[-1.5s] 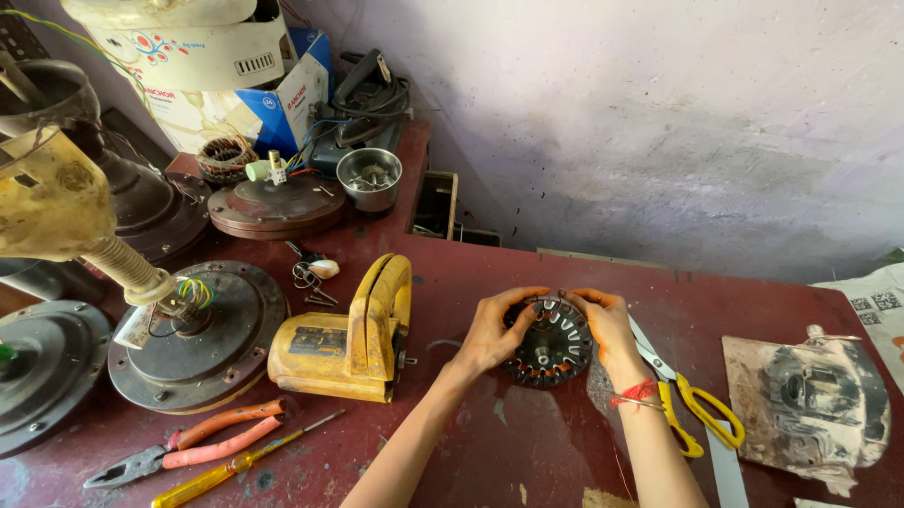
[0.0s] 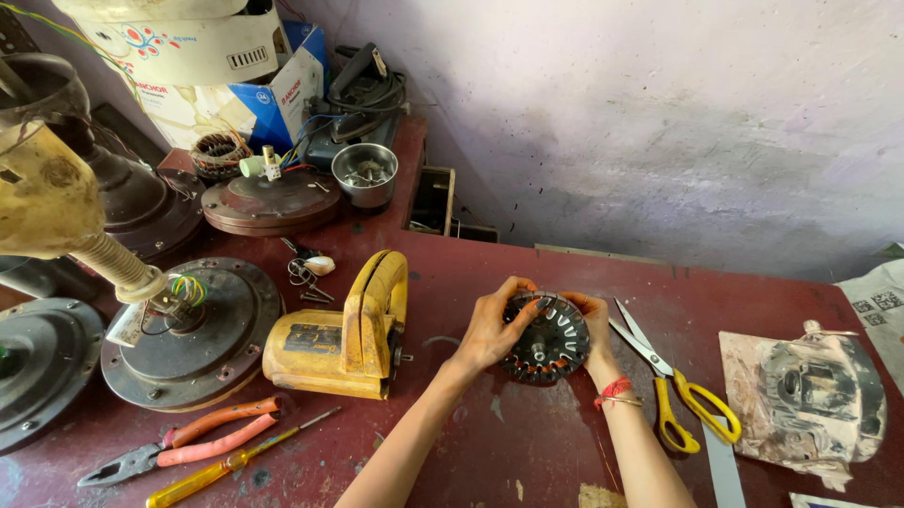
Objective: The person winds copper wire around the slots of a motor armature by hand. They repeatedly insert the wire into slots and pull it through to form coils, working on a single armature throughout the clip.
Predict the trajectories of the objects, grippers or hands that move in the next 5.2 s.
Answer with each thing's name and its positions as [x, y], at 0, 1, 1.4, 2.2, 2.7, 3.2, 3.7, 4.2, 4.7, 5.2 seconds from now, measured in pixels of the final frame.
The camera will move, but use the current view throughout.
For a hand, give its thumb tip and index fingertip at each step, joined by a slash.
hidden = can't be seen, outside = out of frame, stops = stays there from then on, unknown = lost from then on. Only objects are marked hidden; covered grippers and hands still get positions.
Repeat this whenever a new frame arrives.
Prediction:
thin copper wire: [602, 452] [575, 285] [560, 294] [551, 346] [556, 331] [577, 311] [606, 390] [602, 422] [616, 429] [575, 283]
left hand: [540, 303]/[533, 291] [543, 326]/[538, 301] [544, 325]/[539, 300] [546, 323]/[539, 295] [543, 314]/[536, 292] [530, 313]/[532, 294] [535, 311]/[534, 299] [540, 313]/[536, 296] [538, 313]/[530, 307] [541, 315]/[535, 310]
right hand: [556, 306]/[553, 299] [577, 282]/[579, 282] [568, 293]/[575, 293] [559, 353]/[555, 350] [565, 341]/[558, 335] [603, 319]/[592, 321] [590, 268]/[570, 253] [577, 277]/[542, 275] [563, 302]/[549, 295] [580, 282]/[581, 278]

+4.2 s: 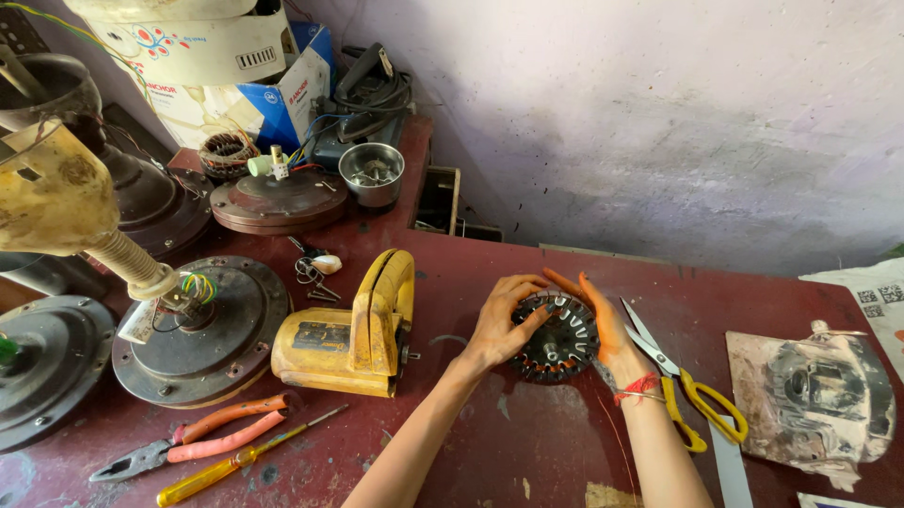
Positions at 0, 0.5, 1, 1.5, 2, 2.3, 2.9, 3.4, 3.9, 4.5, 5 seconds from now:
thin copper wire: [607, 421] [621, 428] [581, 282] [573, 298] [573, 296] [573, 299] [576, 323] [579, 329] [554, 314] [579, 292] [571, 289]
right hand: [583, 276]/[548, 274] [569, 301]/[555, 294] [586, 281]/[587, 276] [577, 301]/[582, 294] [582, 295]/[588, 291] [579, 300]/[585, 297] [585, 327]/[584, 322] [587, 331]/[587, 326] [559, 316]/[556, 313] [582, 294]/[572, 292] [565, 291]/[561, 252]

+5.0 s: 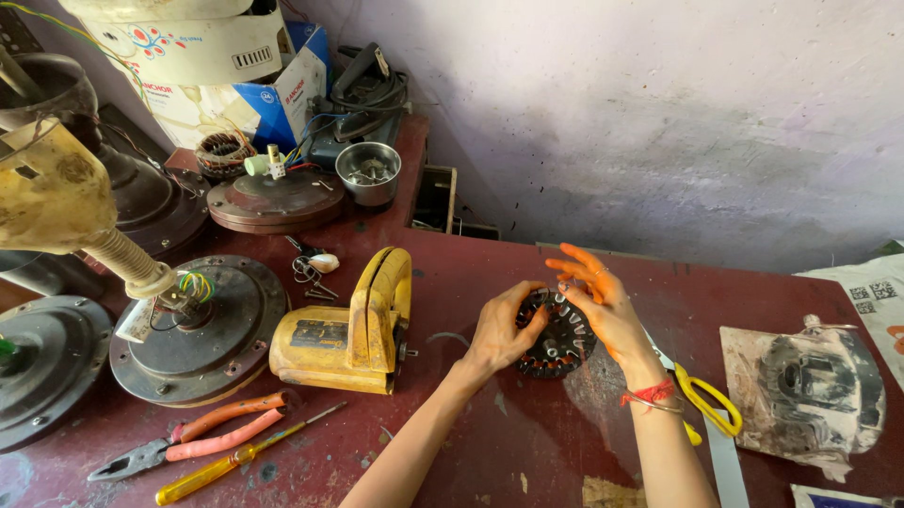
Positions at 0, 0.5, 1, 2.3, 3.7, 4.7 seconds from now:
thin copper wire: [568, 286] [586, 391] [585, 393] [593, 381] [586, 388] [586, 370]
right hand: [562, 289]/[558, 250] [584, 278]/[548, 266] [592, 295]/[561, 260] [567, 284]/[558, 256] [559, 286]/[548, 246] [557, 279]/[545, 271]

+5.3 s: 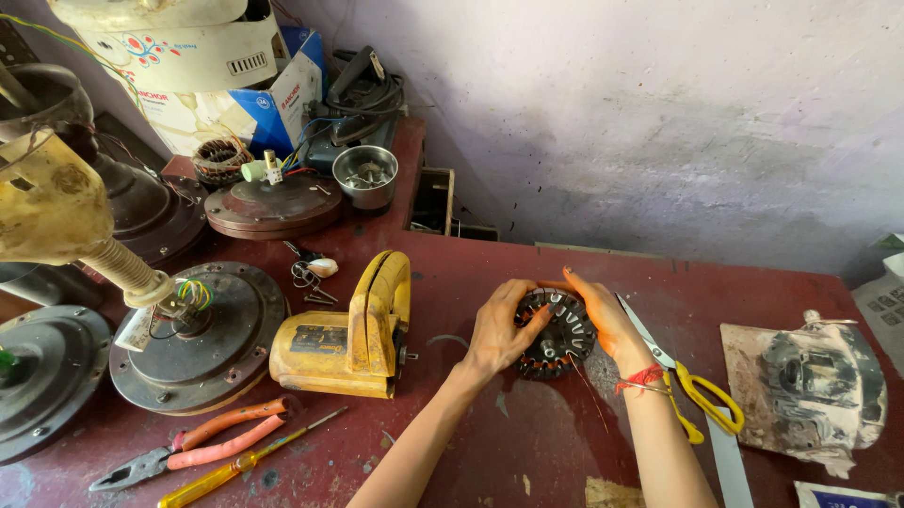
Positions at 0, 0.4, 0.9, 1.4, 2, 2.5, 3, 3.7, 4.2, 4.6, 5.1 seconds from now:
thin copper wire: [586, 387] [581, 389] [584, 393] [583, 382] [576, 293] [584, 314] [584, 309] [565, 327] [560, 336] [565, 319] [560, 318]
right hand: [571, 276]/[547, 289] [568, 284]/[555, 277] [568, 284]/[557, 268] [569, 277]/[560, 262] [593, 288]/[582, 262] [600, 314]/[582, 284] [603, 307]/[585, 289] [586, 337]/[565, 323] [586, 347]/[562, 337] [587, 328]/[568, 314] [582, 321]/[562, 312]

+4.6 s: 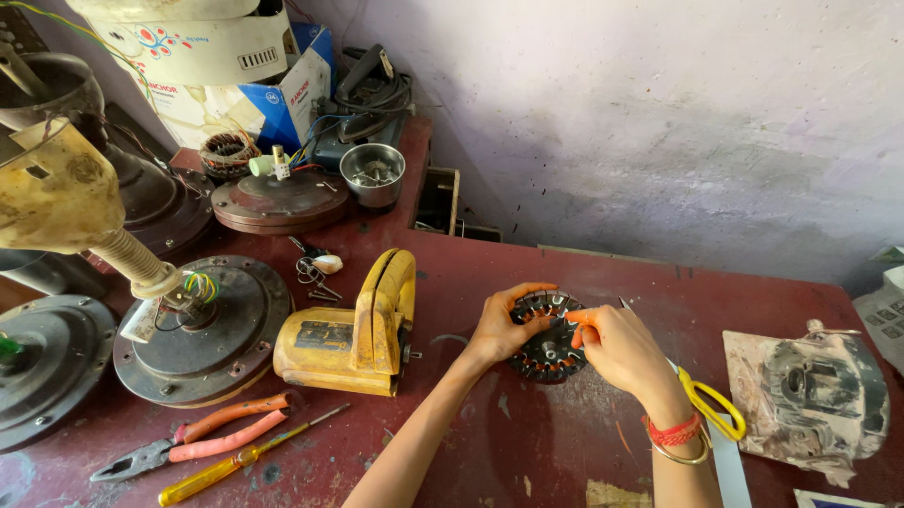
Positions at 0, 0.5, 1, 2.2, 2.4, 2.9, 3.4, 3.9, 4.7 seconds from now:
thin copper wire: [568, 319] [564, 318] [565, 313] [559, 339] [557, 339] [556, 340] [553, 340] [553, 317] [571, 319]
left hand: [550, 321]/[554, 288] [549, 324]/[554, 284] [550, 320]/[551, 290] [546, 307]/[547, 300] [547, 310]/[546, 304] [548, 311]/[543, 302] [539, 311]/[545, 309] [546, 314]/[544, 284] [546, 309]/[548, 293]
right hand: [590, 329]/[571, 315] [585, 322]/[565, 312] [568, 321]/[574, 307] [570, 352]/[563, 344] [569, 351]/[563, 344] [566, 351]/[564, 348] [563, 350]/[559, 344] [554, 331]/[559, 327] [585, 329]/[586, 330]

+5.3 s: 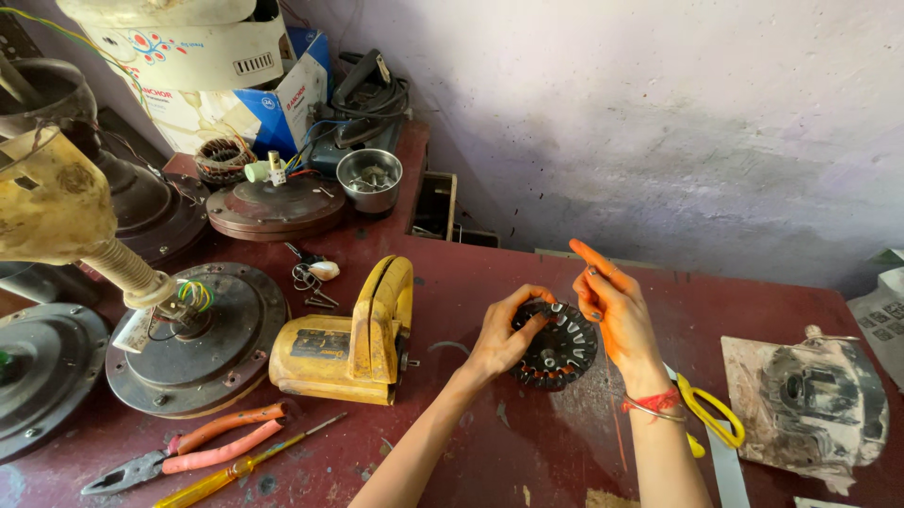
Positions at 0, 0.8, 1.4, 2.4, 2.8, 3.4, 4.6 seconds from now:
thin copper wire: [614, 416] [565, 281] [588, 288] [569, 355] [563, 337] [560, 276] [560, 290]
left hand: [542, 315]/[549, 302] [548, 317]/[551, 296] [547, 331]/[549, 321] [551, 332]/[550, 290] [551, 316]/[550, 291] [543, 316]/[550, 291] [552, 317]/[550, 293]
right hand: [588, 272]/[574, 246] [571, 282]/[560, 264] [599, 289]/[590, 273] [580, 365]/[568, 350] [578, 351]/[570, 339] [584, 282]/[569, 263] [566, 288]/[553, 274]

